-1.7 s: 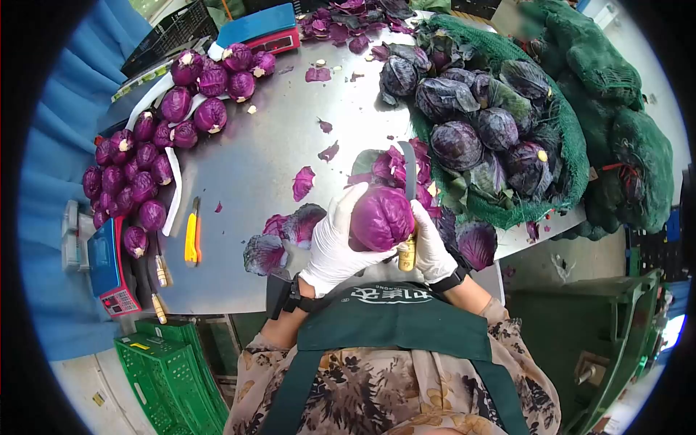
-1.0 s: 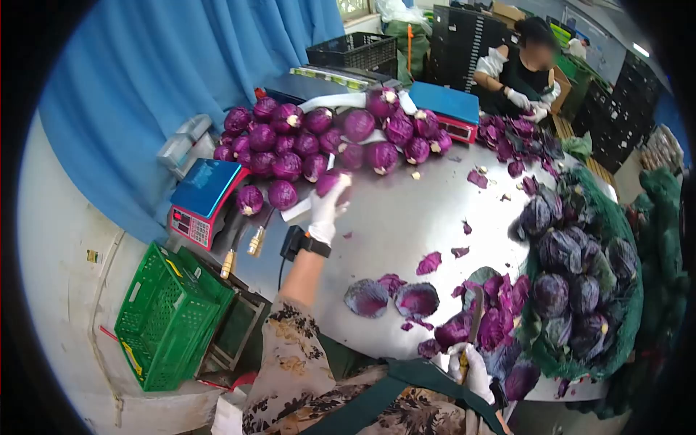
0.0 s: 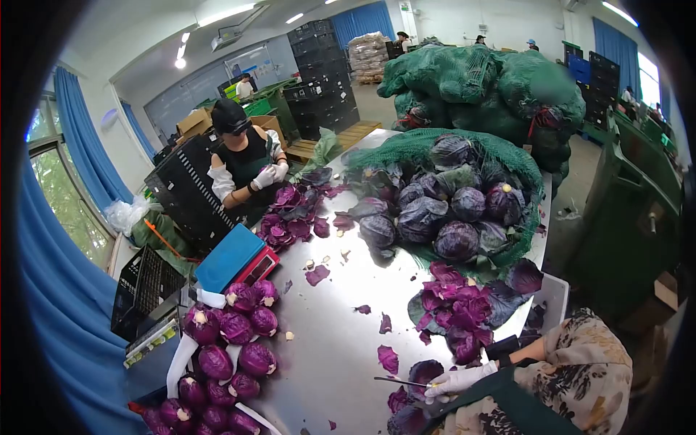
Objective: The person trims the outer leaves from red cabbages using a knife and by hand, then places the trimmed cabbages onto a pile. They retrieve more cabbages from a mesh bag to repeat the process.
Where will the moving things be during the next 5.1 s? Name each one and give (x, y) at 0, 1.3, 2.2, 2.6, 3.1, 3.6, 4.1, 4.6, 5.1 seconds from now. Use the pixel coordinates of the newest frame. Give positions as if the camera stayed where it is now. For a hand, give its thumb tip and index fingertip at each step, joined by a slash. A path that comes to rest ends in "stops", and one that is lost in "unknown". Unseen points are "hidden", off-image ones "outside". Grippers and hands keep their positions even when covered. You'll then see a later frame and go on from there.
red cabbage with dark outer leaves: (457, 240) (457, 240) (429, 261) (456, 326) (449, 340) (457, 337) (450, 341) (449, 341) (445, 338)
yellow-handled knife: (419, 384) (505, 318) (526, 285) (465, 303) (471, 301) (485, 308) (473, 328) (462, 333) (459, 328)
left hand: (156, 433)/(159, 434) (473, 277)/(454, 254) (429, 257)/(411, 255) (449, 329)/(425, 326) (472, 348)/(425, 346) (467, 350)/(432, 325) (463, 350)/(429, 335) stops
right hand: (424, 395)/(431, 404) (515, 325)/(517, 317) (533, 290)/(530, 291) (480, 332)/(466, 295) (473, 310)/(469, 297) (490, 305)/(486, 305) (483, 335)/(483, 331) (479, 340)/(482, 333) (472, 338)/(473, 336)

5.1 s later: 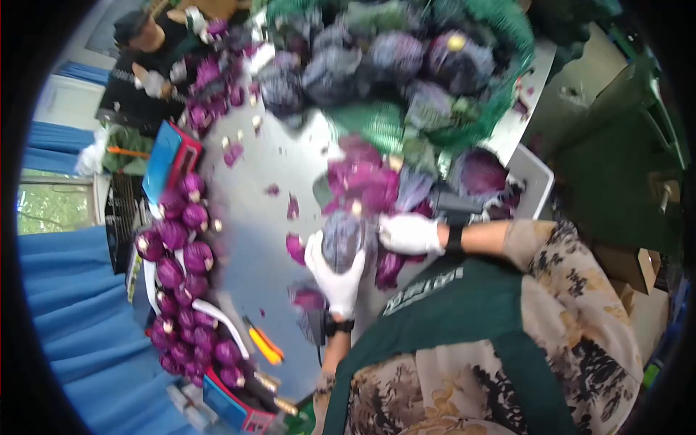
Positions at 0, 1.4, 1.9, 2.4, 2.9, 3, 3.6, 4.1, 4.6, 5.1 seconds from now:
red cabbage with dark outer leaves: (343, 241) (352, 245) (358, 257) (357, 254) (359, 252) (372, 260) (371, 266) (351, 262) stops
yellow-handled knife: (372, 224) (399, 171) (379, 230) (368, 246) (358, 237) (372, 176) (400, 167) (372, 257) (368, 258) (376, 252)
left hand: (363, 257)/(320, 238) (367, 256)/(324, 235) (381, 263)/(335, 234) (373, 256)/(336, 234) (348, 242)/(337, 245) (373, 252)/(341, 235) (387, 281)/(345, 254) (373, 264)/(326, 241) (383, 268)/(337, 236) (381, 267)/(335, 237)
right hand: (385, 240)/(390, 236) (399, 186)/(395, 182) (382, 241)/(369, 213) (383, 253)/(361, 216) (377, 240)/(362, 215) (385, 202)/(375, 190) (404, 171)/(402, 177) (389, 264)/(367, 228) (383, 264)/(361, 232) (391, 255)/(365, 223)

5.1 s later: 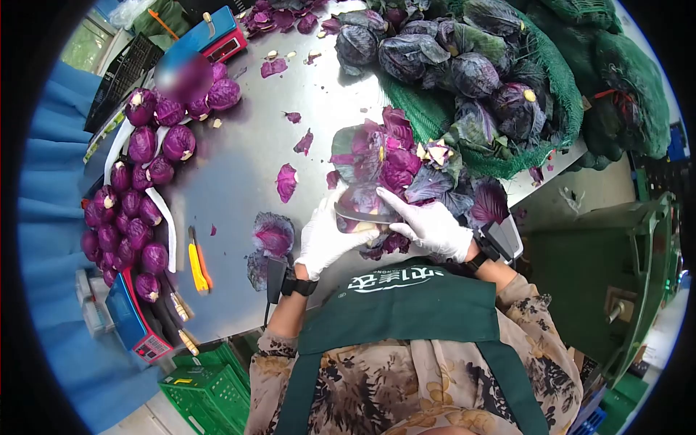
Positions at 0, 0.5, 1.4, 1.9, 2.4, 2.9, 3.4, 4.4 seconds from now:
red cabbage with dark outer leaves: (360, 210) (361, 206) (377, 220) (374, 228) (376, 227) (352, 225) (342, 218) (349, 218)
yellow-handled knife: (380, 219) (371, 217) (366, 188) (387, 175) (365, 203) (424, 158) (356, 220) (355, 225)
left hand: (374, 236)/(341, 187) (374, 233)/(360, 208) (390, 245)/(364, 194) (383, 263)/(359, 200) (388, 248)/(370, 206) (372, 246)/(334, 206) (355, 230)/(322, 196) (366, 237)/(330, 195)
right hand: (392, 228)/(384, 187) (380, 225)/(375, 185) (381, 208)/(383, 191) (393, 202)/(397, 173) (392, 214)/(387, 201) (418, 174)/(423, 153) (369, 229)/(361, 190) (370, 235)/(366, 194)

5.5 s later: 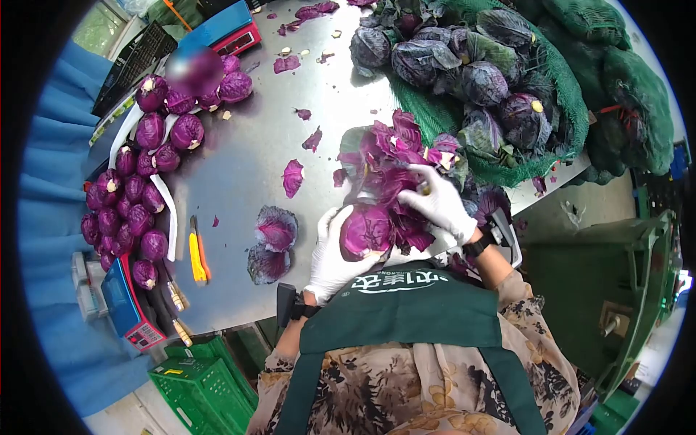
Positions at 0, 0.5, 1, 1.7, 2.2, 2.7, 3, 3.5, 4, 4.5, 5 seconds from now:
red cabbage with dark outer leaves: (367, 232) (370, 235) (373, 242) (341, 228) (333, 226) (322, 220) (323, 219) (332, 224) (345, 228) (350, 229) (326, 233)
yellow-handled knife: (413, 187) (392, 171) (356, 197) (383, 188) (411, 152) (338, 225) (333, 221) (332, 203) (389, 163) (340, 181) (357, 204)
left hand: (379, 255)/(347, 206) (380, 264)/(353, 213) (382, 270)/(359, 219) (356, 248)/(317, 213) (344, 244)/(309, 210) (344, 237)/(304, 204) (347, 237)/(306, 205) (351, 243)/(310, 202) (361, 249)/(324, 203) (366, 252)/(334, 203) (337, 250)/(302, 222)
right hand: (403, 197)/(412, 174) (405, 181)/(410, 178) (368, 222)/(369, 200) (372, 209)/(377, 166) (408, 167)/(414, 155) (349, 235)/(343, 193) (345, 231)/(336, 195) (343, 226)/(341, 191) (383, 182)/(393, 161) (359, 191)/(365, 184) (349, 226)/(352, 180)

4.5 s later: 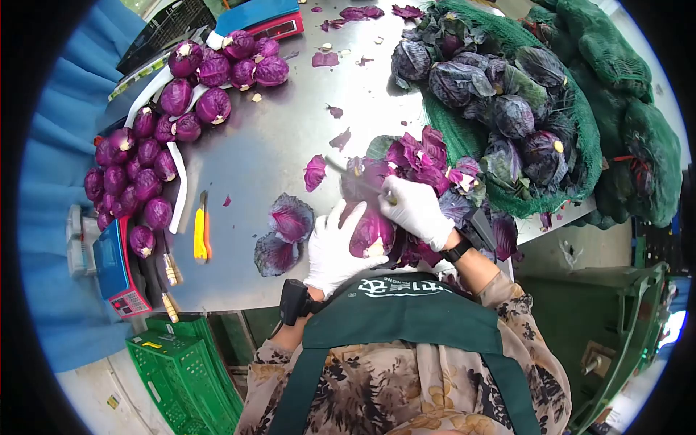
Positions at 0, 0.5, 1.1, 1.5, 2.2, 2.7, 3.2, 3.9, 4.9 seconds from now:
red cabbage with dark outer leaves: (369, 233) (342, 233) (348, 241) (354, 239) (373, 235) (359, 238) (352, 239) (370, 217) (374, 213)
yellow-handled knife: (367, 184) (381, 209) (375, 204) (416, 195) (414, 192) (368, 211) (394, 198) (396, 211) (390, 185)
left hand: (380, 257)/(358, 205) (351, 251)/(320, 217) (354, 254)/(324, 217) (369, 259)/(332, 218) (384, 264)/(352, 211) (371, 265)/(339, 214) (357, 255)/(335, 213) (384, 245)/(350, 189) (388, 237)/(348, 189)
right hand: (384, 197)/(390, 192) (370, 230)/(380, 185) (379, 220)/(383, 213) (412, 202)/(415, 200) (422, 201)/(427, 195) (372, 239)/(375, 205) (392, 212)/(395, 204) (397, 226)/(399, 193) (403, 191)/(401, 177)

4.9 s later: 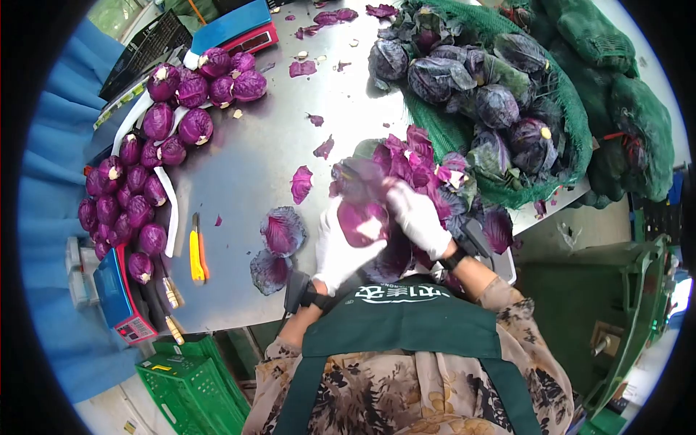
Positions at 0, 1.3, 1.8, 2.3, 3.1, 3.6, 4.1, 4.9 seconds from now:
red cabbage with dark outer leaves: (363, 220) (346, 229) (348, 230) (357, 240) (364, 242) (348, 242) (332, 227) (335, 227)
yellow-handled knife: (376, 190) (362, 224) (361, 225) (387, 185) (401, 174) (360, 215) (356, 226) (344, 228)
left hand: (379, 242)/(335, 199) (363, 255)/(319, 211) (364, 258)/(320, 211) (369, 266)/(330, 214) (371, 271)/(338, 216) (364, 268)/(322, 217) (320, 226)/(310, 215) (323, 227)/(307, 211)
right hand: (389, 196)/(387, 181) (374, 232)/(372, 194) (371, 235)/(366, 200) (391, 192)/(388, 177) (405, 181)/(407, 174) (367, 251)/(367, 209) (365, 236)/(358, 203) (352, 241)/(354, 204)

